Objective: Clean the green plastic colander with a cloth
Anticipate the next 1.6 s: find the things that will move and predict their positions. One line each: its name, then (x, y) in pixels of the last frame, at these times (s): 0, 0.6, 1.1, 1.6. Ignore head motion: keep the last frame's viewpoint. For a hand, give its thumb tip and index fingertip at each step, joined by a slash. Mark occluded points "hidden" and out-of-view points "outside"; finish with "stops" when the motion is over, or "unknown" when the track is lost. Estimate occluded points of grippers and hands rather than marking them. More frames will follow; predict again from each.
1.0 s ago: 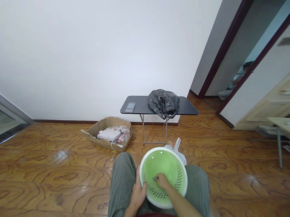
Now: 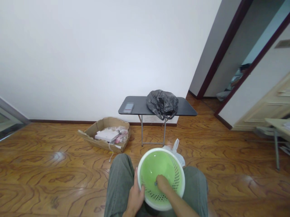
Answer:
small lavender cloth: (156, 183) (153, 182) (150, 181) (149, 182)
right hand: (157, 183)/(155, 182) (155, 182)/(152, 181) (152, 182)/(148, 182) (152, 184)/(148, 184)

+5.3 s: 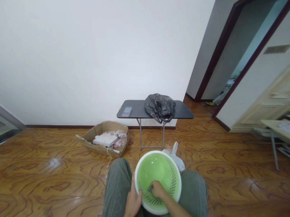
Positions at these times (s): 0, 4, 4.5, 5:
small lavender cloth: (150, 188) (145, 186) (151, 189) (152, 189)
right hand: (153, 188)/(150, 188) (146, 187)/(143, 188) (152, 189)/(149, 188) (152, 189)/(149, 188)

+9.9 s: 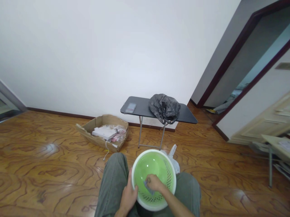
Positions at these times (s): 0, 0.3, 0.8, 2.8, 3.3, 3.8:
green plastic colander with white rim: (154, 180) (154, 181) (154, 181) (150, 175) (150, 176) (151, 177)
small lavender cloth: (148, 184) (139, 158) (144, 151) (144, 201) (157, 197) (158, 198)
right hand: (149, 180)/(145, 180) (139, 165)/(135, 162) (144, 158)/(140, 157) (148, 203)/(139, 202) (159, 205)/(152, 204) (161, 206)/(153, 203)

